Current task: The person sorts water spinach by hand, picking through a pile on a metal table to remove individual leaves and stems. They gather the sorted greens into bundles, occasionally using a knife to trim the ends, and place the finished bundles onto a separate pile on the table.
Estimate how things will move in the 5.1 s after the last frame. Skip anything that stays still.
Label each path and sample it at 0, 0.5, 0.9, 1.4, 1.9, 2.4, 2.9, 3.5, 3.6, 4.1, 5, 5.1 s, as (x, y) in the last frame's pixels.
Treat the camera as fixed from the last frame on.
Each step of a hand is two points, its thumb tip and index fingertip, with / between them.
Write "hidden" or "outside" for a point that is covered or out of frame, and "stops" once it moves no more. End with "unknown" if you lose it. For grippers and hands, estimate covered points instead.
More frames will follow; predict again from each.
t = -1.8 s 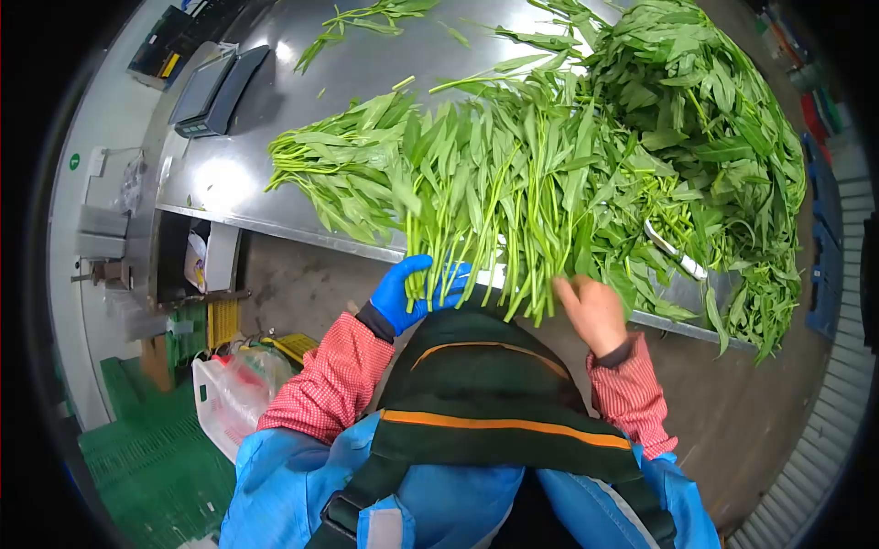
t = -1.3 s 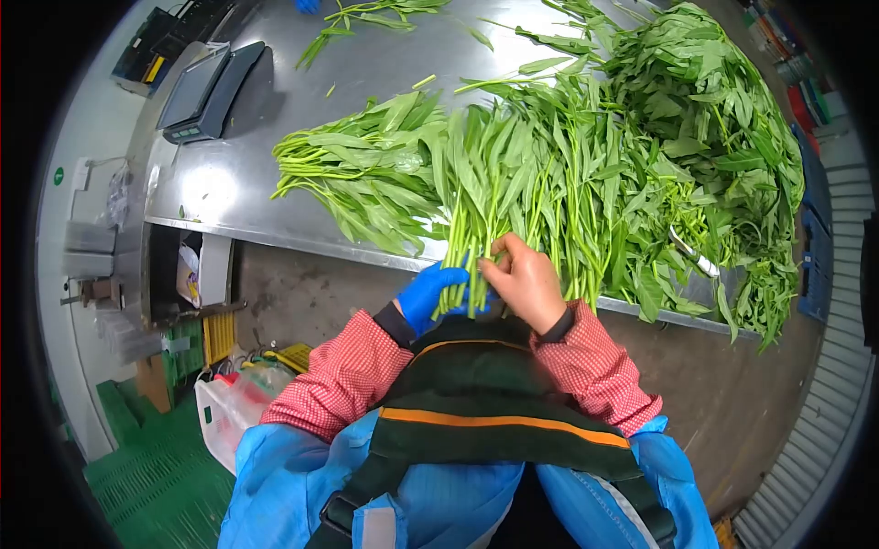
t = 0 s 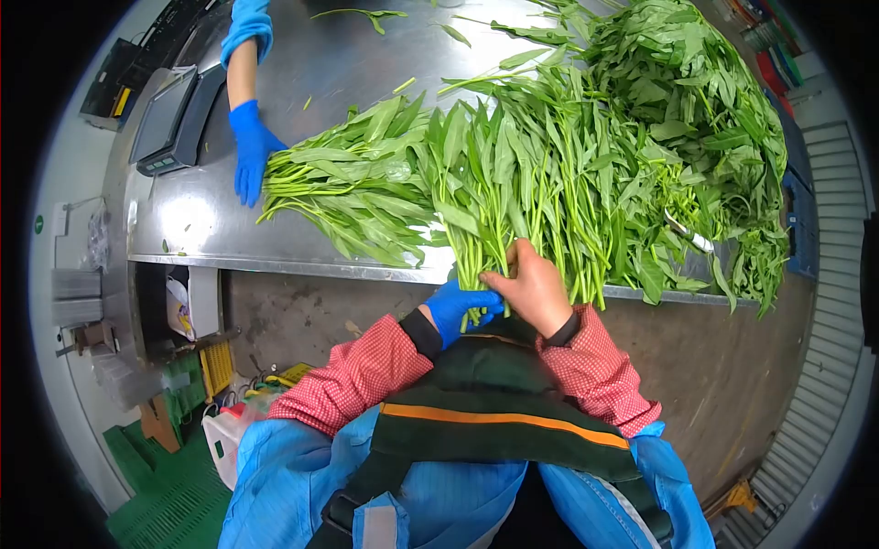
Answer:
left hand: (498, 297)/(501, 288) (499, 287)/(507, 279) (494, 285)/(499, 274) (491, 277)/(499, 275) (500, 283)/(507, 274) (499, 281)/(506, 266) (496, 286)/(497, 273) (509, 305)/(515, 289) (506, 300)/(512, 286) (502, 300)/(512, 291) (505, 289)/(512, 283) (503, 279)/(511, 283)
right hand: (492, 273)/(512, 262) (510, 264)/(517, 276) (506, 279)/(516, 278) (579, 228)/(579, 217) (503, 272)/(513, 273) (526, 276)/(517, 276) (540, 269)/(541, 268) (506, 281)/(506, 270) (515, 283)/(510, 259) (509, 285)/(492, 268) (558, 331)/(552, 329) (654, 264)/(638, 254)

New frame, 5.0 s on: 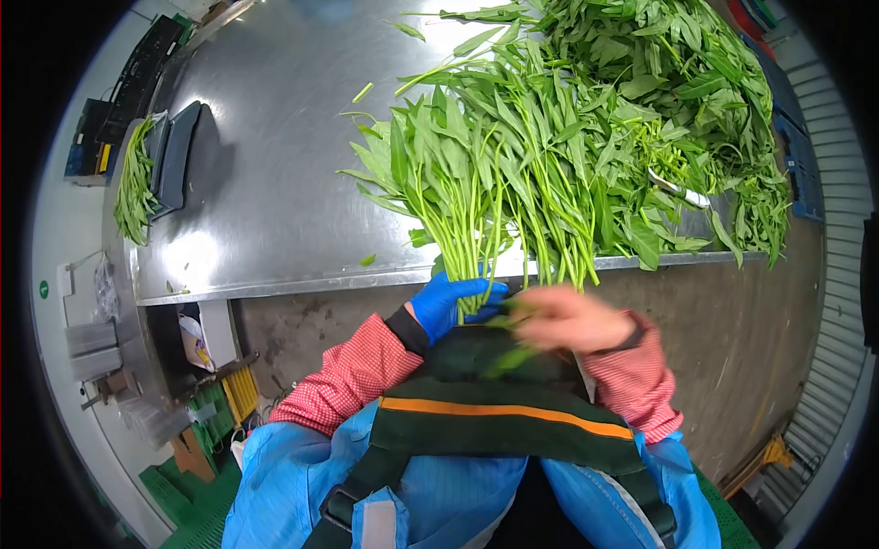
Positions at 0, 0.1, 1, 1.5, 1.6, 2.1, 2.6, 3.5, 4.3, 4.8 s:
water spinach bundle: (442, 199) (442, 197) (452, 192) (455, 190) (458, 192) (454, 193) (453, 189) (454, 193) (486, 167) (486, 187)
left hand: (484, 279)/(493, 271) (482, 268)/(493, 270) (499, 282)/(507, 267) (496, 282)/(500, 270) (498, 280)/(502, 268) (488, 281)/(498, 267) (490, 281)/(493, 269) (487, 268)/(494, 257) (508, 269)/(517, 257) (516, 268)/(524, 260)
right hand: (535, 316)/(531, 315) (633, 230)/(616, 221) (507, 253)/(525, 255) (564, 234)/(565, 225) (523, 258)/(534, 249) (493, 254)/(506, 259) (516, 238)/(537, 242) (580, 284)/(610, 239) (547, 256)/(530, 270) (549, 246)/(552, 264)

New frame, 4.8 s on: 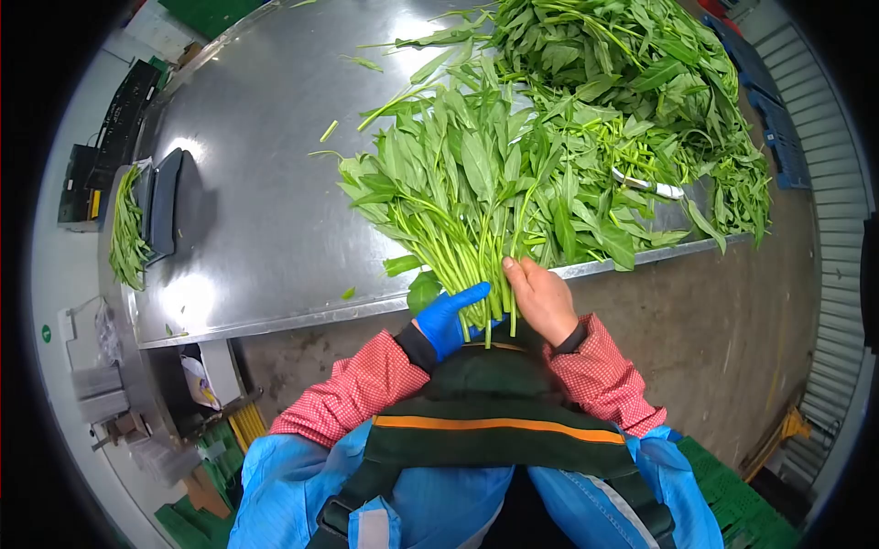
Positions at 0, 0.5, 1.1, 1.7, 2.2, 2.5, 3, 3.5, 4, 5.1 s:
water spinach bundle: (446, 213) (449, 212) (445, 209) (433, 204) (424, 205) (436, 213) (434, 200) (443, 197) (503, 209) (315, 60)
left hand: (482, 287)/(491, 279) (494, 304)/(503, 288) (477, 294)/(493, 283) (440, 291)/(478, 273) (434, 289)/(468, 268) (468, 294)/(484, 275) (445, 289)/(470, 270) (461, 290)/(481, 272) (391, 263)/(393, 228) (203, 115)/(203, 67)
right hand: (511, 262)/(520, 279) (490, 266)/(508, 272) (492, 263)/(504, 269) (497, 252)/(501, 271) (501, 240)/(505, 244) (477, 261)/(487, 260) (542, 196)/(533, 204) (545, 224)/(539, 237) (525, 179)/(508, 175) (455, 84)/(450, 89)

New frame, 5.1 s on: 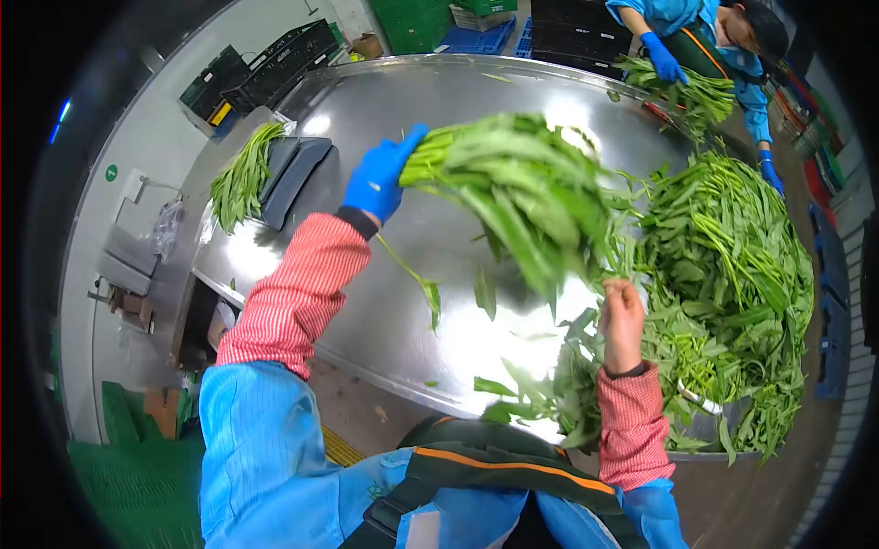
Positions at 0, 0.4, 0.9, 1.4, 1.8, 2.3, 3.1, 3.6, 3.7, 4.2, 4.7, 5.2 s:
water spinach bundle: (508, 178) (470, 139) (436, 173) stops
thick-stemmed water spinach bunch: (728, 254) (728, 254) (728, 254) (728, 254) (728, 254) (748, 268) (715, 310) (680, 303) (684, 288) (601, 315) stops
left hand: (398, 171)/(423, 129) (372, 129)/(393, 107) (372, 182)/(380, 154) (389, 220)/(395, 217) (389, 179)/(388, 150) (518, 329)/(532, 308) (706, 373)/(704, 334) (755, 359)/(754, 329) (771, 345)/(771, 312) (660, 355)/(658, 329) (653, 355)/(649, 335) (653, 356)/(647, 337)
right hand: (612, 285)/(606, 287) (563, 308)/(559, 312) (538, 291)/(535, 294) (542, 306)/(539, 308) (500, 344)/(519, 317) (721, 257)/(745, 218) (743, 320)/(748, 313) (753, 382)/(787, 314) (780, 373)/(813, 308) (706, 412)/(710, 408) (715, 438)/(719, 429) (684, 376)/(684, 374)

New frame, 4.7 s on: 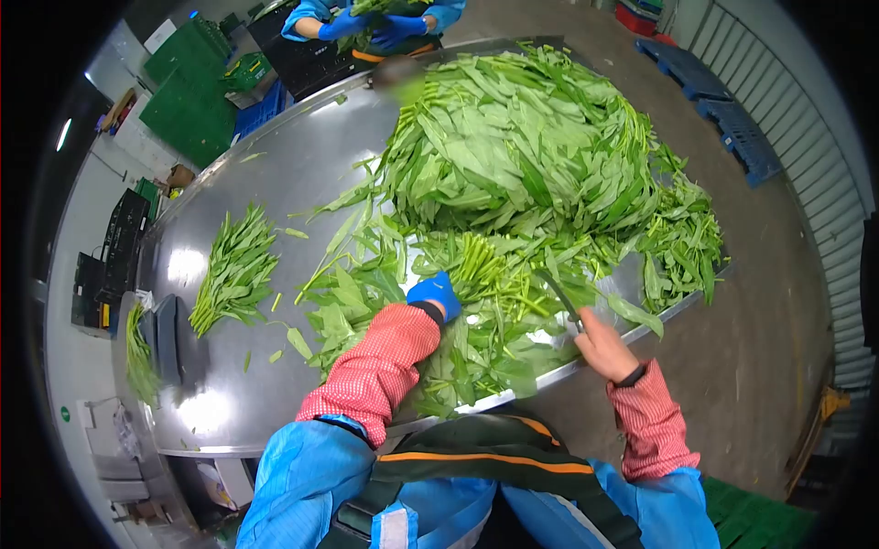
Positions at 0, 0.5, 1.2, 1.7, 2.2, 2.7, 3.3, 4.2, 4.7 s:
thick-stemmed water spinach bunch: (412, 291) (416, 289) (421, 289) (387, 261) (410, 260) (420, 281) (365, 294) (371, 315) (352, 338)
white-handled knife: (566, 303) (558, 295) (545, 282) (561, 297) stops
left hand: (452, 301)/(441, 285) (455, 301)/(442, 288) (440, 284)/(430, 250) (386, 254)/(384, 228) (447, 365)/(396, 308) (409, 360)/(357, 303) (343, 348)/(338, 321) (357, 366)/(336, 324) (335, 388)/(330, 352)
right hand: (575, 336)/(580, 322) (498, 298)/(500, 295) (542, 328)/(570, 288) (386, 327)/(387, 266) (410, 323)/(401, 306) (405, 357)/(391, 361) (458, 321)/(455, 307) (432, 275)/(428, 262) (501, 223)/(487, 225)

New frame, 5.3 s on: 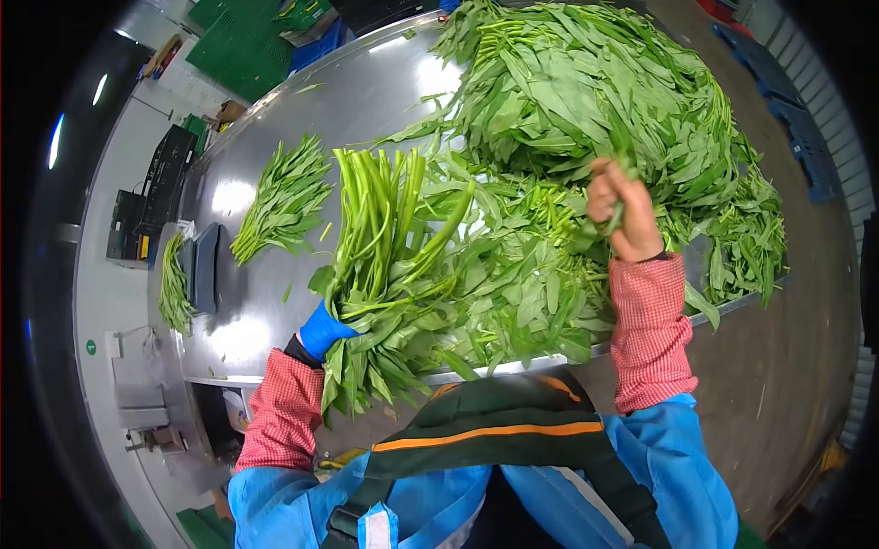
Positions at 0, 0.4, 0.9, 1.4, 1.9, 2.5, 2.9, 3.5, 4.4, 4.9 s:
thick-stemmed water spinach bunch: (380, 274) (411, 269) (419, 255) (412, 255) (420, 264) (447, 276) (426, 274) (441, 284) (419, 280) (418, 257)
left hand: (365, 330)/(365, 285) (376, 344)/(385, 296) (378, 291)/(372, 248) (373, 293)/(362, 257) (379, 292)/(376, 253) (397, 303)/(401, 260) (395, 309)/(384, 261) (404, 329)/(401, 270) (392, 342)/(396, 297) (401, 306)/(387, 264)
right hand: (597, 176)/(579, 173) (448, 285)/(423, 232) (489, 240)/(504, 188) (577, 203)/(578, 200) (481, 246)/(483, 239) (514, 219)/(512, 212) (568, 223)/(572, 203) (508, 257)/(489, 201) (494, 257)/(481, 249) (469, 250)/(473, 230)

